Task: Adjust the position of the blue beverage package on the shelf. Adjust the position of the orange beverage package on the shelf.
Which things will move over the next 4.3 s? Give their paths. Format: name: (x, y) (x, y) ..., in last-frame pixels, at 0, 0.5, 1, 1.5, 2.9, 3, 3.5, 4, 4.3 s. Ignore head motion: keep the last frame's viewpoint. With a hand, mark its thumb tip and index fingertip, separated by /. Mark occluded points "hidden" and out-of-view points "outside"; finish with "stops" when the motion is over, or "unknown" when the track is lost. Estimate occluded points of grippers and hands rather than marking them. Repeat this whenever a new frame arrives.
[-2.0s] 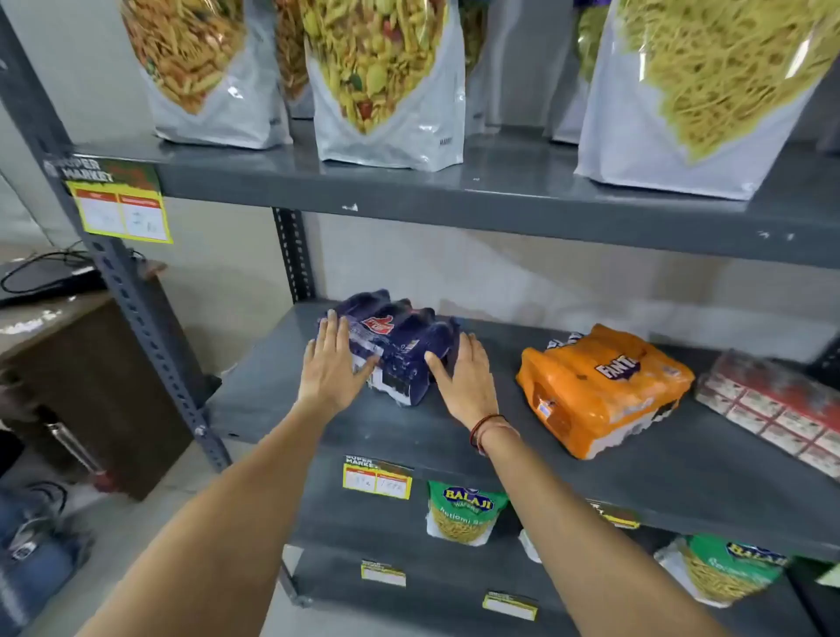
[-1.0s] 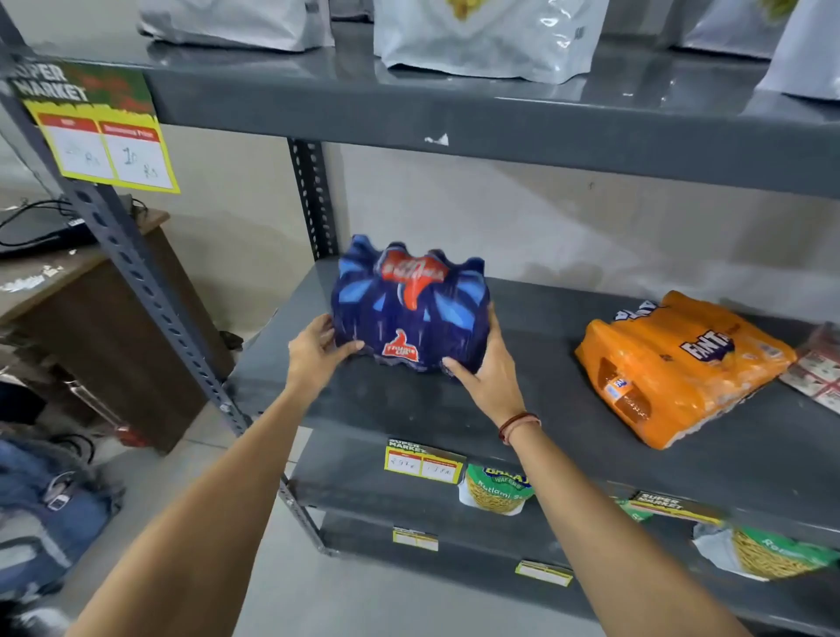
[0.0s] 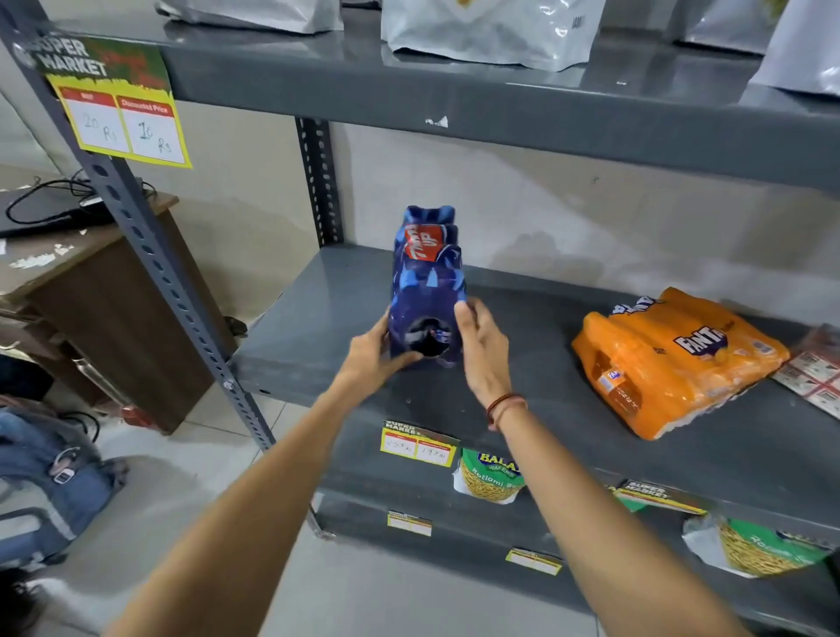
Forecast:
blue Thums Up bottle pack: (427, 282) (436, 285) (432, 290) (401, 321) (375, 335) stops
orange Fanta bottle pack: (677, 360) (677, 360) (677, 360) (677, 360) (671, 363) (665, 362) (675, 355) (692, 363) (699, 369)
left hand: (420, 359)/(399, 313) (389, 304)/(360, 288) (385, 305)/(369, 295) (350, 348)/(334, 323) (623, 383)/(604, 384) (665, 368)/(633, 370) (672, 356)/(628, 331) (662, 406)/(623, 342) (649, 422)/(618, 384)
right hand: (456, 303)/(452, 303) (469, 311)/(507, 292) (467, 318)/(497, 303) (439, 359)/(472, 342) (723, 354)/(736, 343) (743, 348)/(775, 338) (773, 369)/(769, 364) (753, 432)/(780, 407) outside/(832, 383)

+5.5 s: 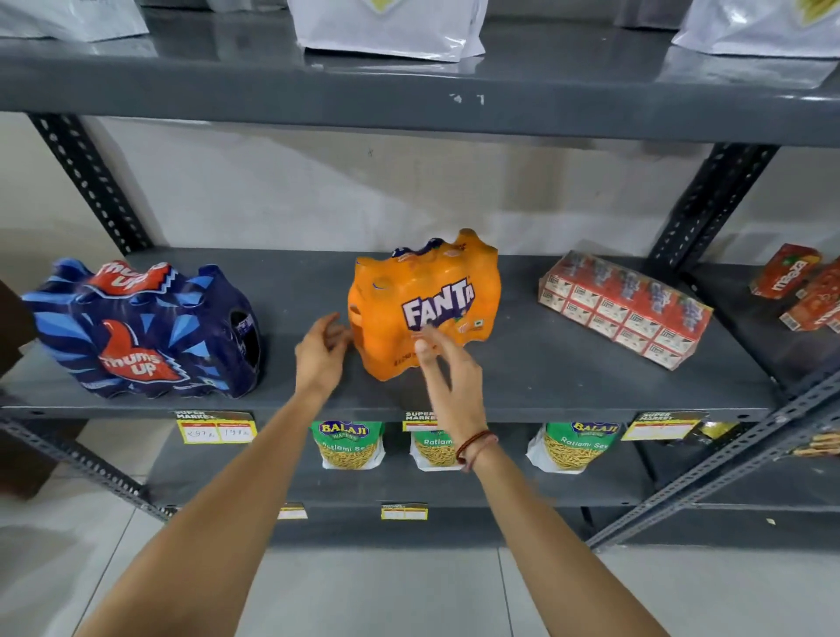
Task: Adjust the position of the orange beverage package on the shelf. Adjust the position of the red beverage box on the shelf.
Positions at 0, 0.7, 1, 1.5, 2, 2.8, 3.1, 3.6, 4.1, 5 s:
orange Fanta bottle pack: (425, 303) (418, 313) (412, 326) (407, 333) stops
red Maaza juice carton pack: (625, 309) (625, 309) (625, 309) (625, 309) (625, 309) (607, 309) (603, 305) (596, 323) (613, 322) (612, 318)
left hand: (346, 336)/(337, 316) (371, 350)/(349, 323) (361, 367)/(339, 336) (354, 374)/(334, 342) (389, 393)/(370, 369) (587, 272)/(555, 276) (573, 283)/(550, 286) (563, 343)/(533, 316) (712, 406)/(645, 344) (597, 344)/(561, 319)
right hand: (419, 343)/(418, 328) (464, 334)/(489, 318) (461, 350)/(487, 332) (458, 358)/(484, 342) (504, 356)/(522, 337) (670, 313)/(670, 328) (671, 328)/(679, 319) (671, 350)/(701, 333) (761, 320)/(704, 332) (699, 293)/(688, 294)

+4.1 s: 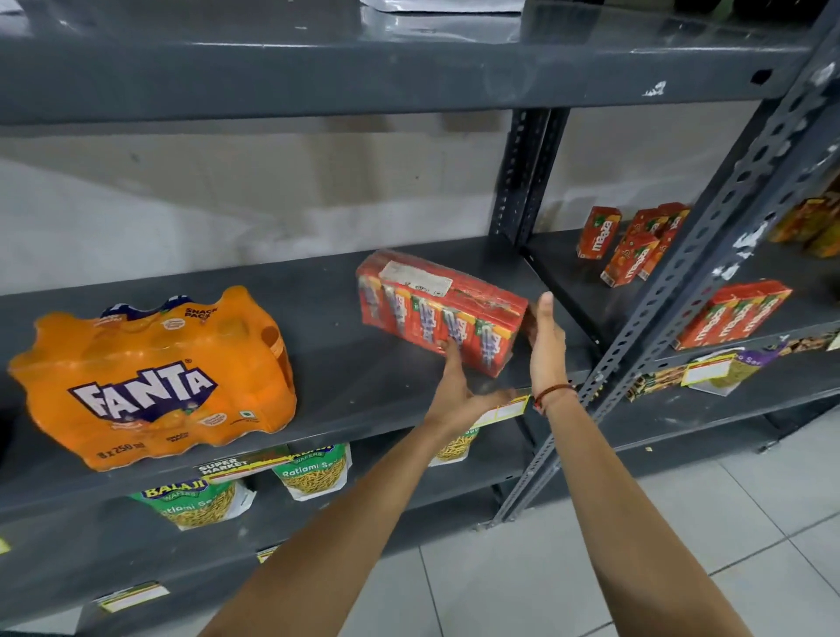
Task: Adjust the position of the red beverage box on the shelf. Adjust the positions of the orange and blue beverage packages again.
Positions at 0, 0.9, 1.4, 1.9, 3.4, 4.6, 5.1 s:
orange Fanta bottle pack: (157, 381) (157, 381) (157, 381) (157, 381) (157, 381) (225, 370) (226, 369)
red Maaza juice carton pack: (441, 311) (440, 308) (438, 331) (440, 345) (493, 338) stops
left hand: (518, 388)/(461, 332) (404, 344)/(374, 322) (378, 360)/(358, 344) (382, 388)/(371, 374) (369, 411)/(357, 389) (173, 446)/(135, 416) outside
right hand: (545, 293)/(508, 311) (503, 271)/(502, 272) (505, 317)/(517, 311) (507, 324)/(516, 324) (520, 356)/(538, 347) (289, 397)/(321, 359) (106, 445)/(149, 406)

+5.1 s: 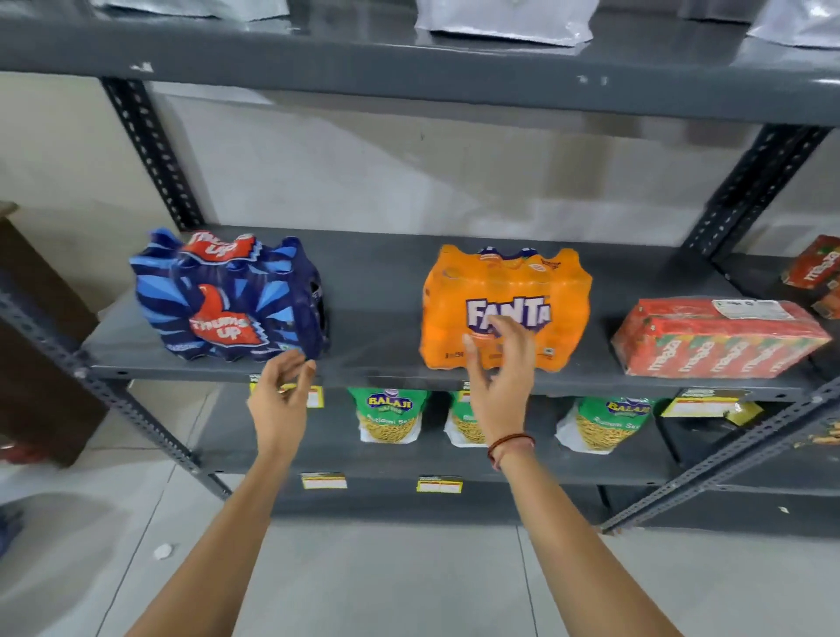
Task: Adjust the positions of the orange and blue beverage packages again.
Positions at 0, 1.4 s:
blue Thums Up bottle pack: (230, 297) (268, 300)
left hand: (311, 361)/(302, 351) (230, 346)/(205, 318)
right hand: (466, 338)/(486, 319) (322, 335)/(342, 313)

